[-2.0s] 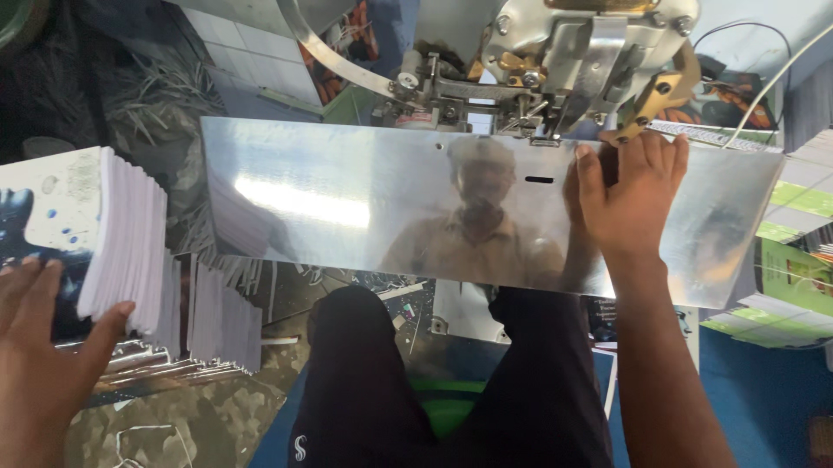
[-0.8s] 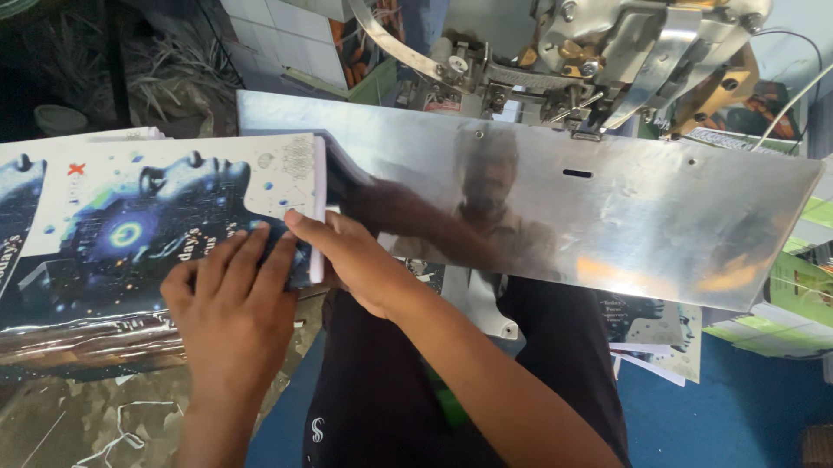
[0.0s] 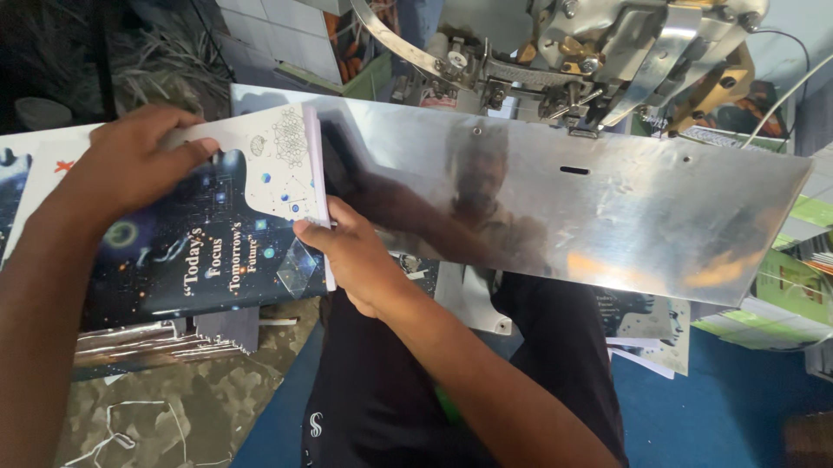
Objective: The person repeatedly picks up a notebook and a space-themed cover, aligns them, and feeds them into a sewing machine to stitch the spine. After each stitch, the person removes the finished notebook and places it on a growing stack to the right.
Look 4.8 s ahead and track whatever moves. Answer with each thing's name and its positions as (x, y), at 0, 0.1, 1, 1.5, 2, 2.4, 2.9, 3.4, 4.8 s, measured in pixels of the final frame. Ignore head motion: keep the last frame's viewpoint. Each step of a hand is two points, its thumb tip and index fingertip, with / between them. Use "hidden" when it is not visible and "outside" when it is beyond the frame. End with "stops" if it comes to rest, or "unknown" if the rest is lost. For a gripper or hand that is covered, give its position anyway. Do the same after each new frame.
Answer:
space-themed notebook with a blue face on the cover: (169, 218) (169, 219) (192, 221) (237, 189) (226, 140) (208, 98) (275, 104) (261, 127) (327, 159)
left hand: (209, 147)/(192, 127) (213, 149)/(194, 126) (219, 150)/(185, 123) (102, 116)/(98, 144) outside/(63, 106) (68, 109)/(47, 57) (38, 16)/(97, 46) (71, 25)/(97, 30) (243, 93)/(211, 56)
right hand: (299, 227)/(292, 206) (298, 227)/(291, 207) (311, 254)/(300, 253) (374, 231)/(360, 229) (385, 186)/(371, 194) (397, 130)/(374, 148) (417, 129)/(411, 125) (390, 182)/(388, 173) (437, 135)/(434, 138)

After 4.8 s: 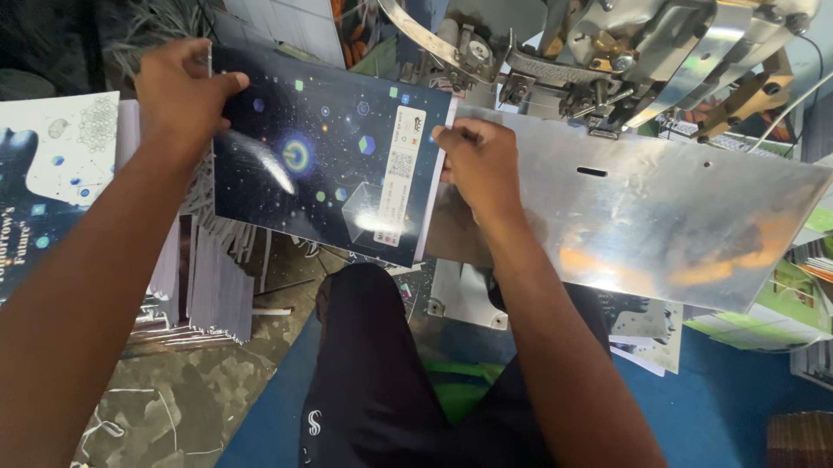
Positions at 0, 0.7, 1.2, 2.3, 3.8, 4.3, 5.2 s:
space-themed notebook with a blue face on the cover: (325, 153) (332, 159) (329, 160) (414, 178) (510, 187) (521, 191) (579, 203)
left hand: (240, 83)/(208, 44) (245, 90)/(216, 50) (244, 93)/(216, 51) (337, 109)/(310, 74) (433, 123)/(409, 86) (443, 129)/(420, 89) (495, 155)/(490, 115)
right hand: (437, 130)/(434, 133) (438, 129)/(434, 135) (432, 138)/(437, 153) (531, 152)/(533, 161) (626, 174)/(654, 127) (635, 179)/(663, 130) (705, 190)/(735, 138)

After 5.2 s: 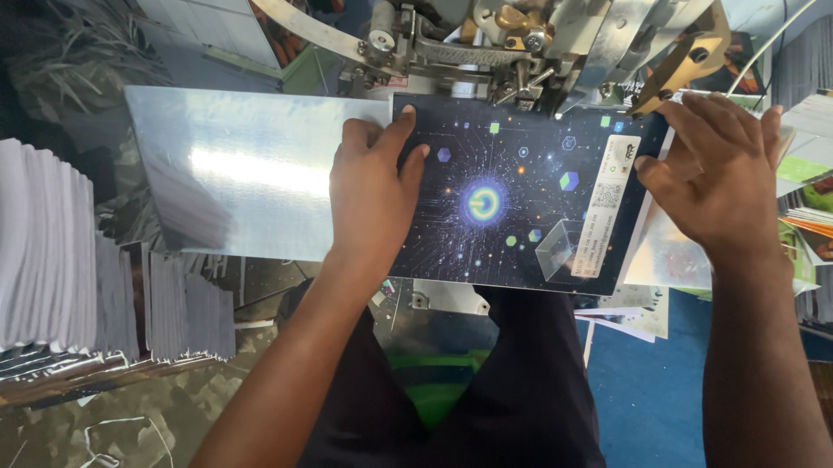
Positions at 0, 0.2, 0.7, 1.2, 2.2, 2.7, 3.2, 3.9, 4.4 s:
space-themed notebook with a blue face on the cover: (518, 195) (522, 195) (568, 197) (604, 203) (605, 204) (663, 198) (735, 190) (819, 230) (832, 232)
left hand: (422, 153)/(410, 111) (424, 151)/(412, 109) (476, 155)/(465, 111) (506, 176)/(504, 121) (521, 176)/(517, 120) (641, 244)/(607, 204) outside (813, 207)/(823, 206) (753, 192)/(734, 187)
right hand: (645, 168)/(669, 109) (647, 166)/(671, 108) (544, 163)/(576, 109) (575, 170)/(612, 111) (619, 187)/(644, 113) (718, 185)/(763, 118) outside outside outside

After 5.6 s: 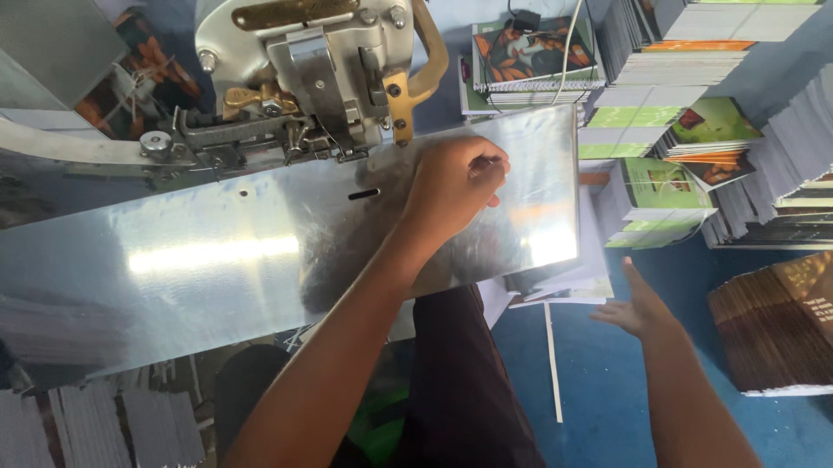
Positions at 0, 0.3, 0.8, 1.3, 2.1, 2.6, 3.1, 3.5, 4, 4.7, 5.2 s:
space-themed notebook with a blue face on the cover: (604, 237) (591, 252) stops
left hand: (504, 166)/(507, 166) (504, 166)/(509, 164) (500, 164)/(507, 159) (475, 205)/(475, 164) (189, 309)/(160, 268) outside outside outside outside outside outside
right hand: (629, 260)/(625, 276) (651, 248)/(641, 262) (725, 149)/(682, 167) (577, 129)/(594, 98) (329, 222)/(318, 184) (323, 224)/(312, 189) (321, 223)/(311, 189) (303, 225)/(295, 202) (53, 389)/(86, 376) (53, 418)/(62, 364) (58, 419)/(71, 346)

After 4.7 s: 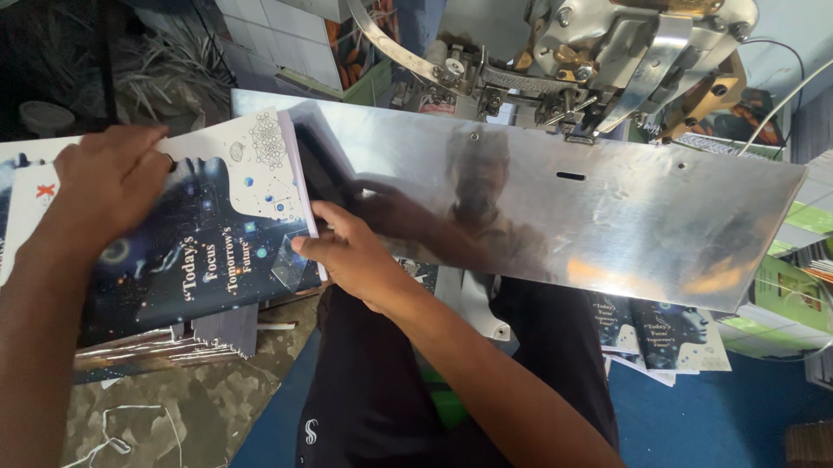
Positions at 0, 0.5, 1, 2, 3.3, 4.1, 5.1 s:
space-themed notebook with a blue face on the cover: (169, 221) (163, 226) (175, 225) (180, 143) (235, 82) (321, 110) (363, 165)
left hand: (160, 161)/(157, 137) (160, 161)/(147, 144) (168, 160)/(153, 153) (120, 165)/(104, 151) (168, 42)/(176, 20) (211, 25)/outside (275, 100)/(243, 61)
right hand: (294, 246)/(296, 211) (300, 248)/(309, 199) (295, 263)/(284, 253) (347, 175)/(329, 192) (357, 181)/(338, 160) (444, 136)/(431, 123) (463, 137)/(463, 160)

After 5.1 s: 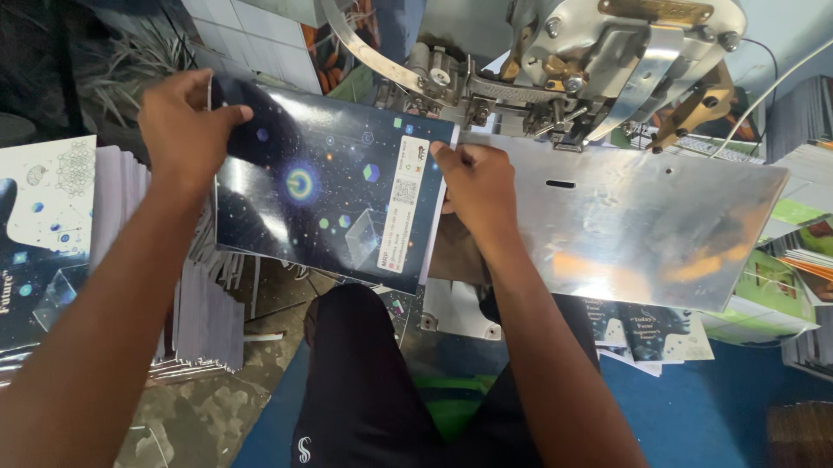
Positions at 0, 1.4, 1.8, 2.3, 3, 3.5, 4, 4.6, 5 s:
space-themed notebook with a blue face on the cover: (328, 182) (399, 200) (411, 201) (431, 204) (477, 201) (482, 205) (482, 206) (483, 207) (513, 212)
left hand: (245, 112)/(209, 73) (322, 138)/(289, 126) (331, 139)/(301, 129) (350, 143)/(319, 134) (399, 149)/(387, 113) (401, 152)/(388, 116) (402, 153)/(389, 119) (406, 154)/(391, 119) (437, 160)/(424, 125)
right hand: (436, 145)/(437, 167) (509, 156)/(513, 173) (522, 157)/(523, 175) (540, 160)/(544, 176) (586, 169)/(601, 138) (594, 174)/(599, 141) (594, 174)/(603, 145) (598, 176)/(606, 147) (628, 183)/(636, 152)

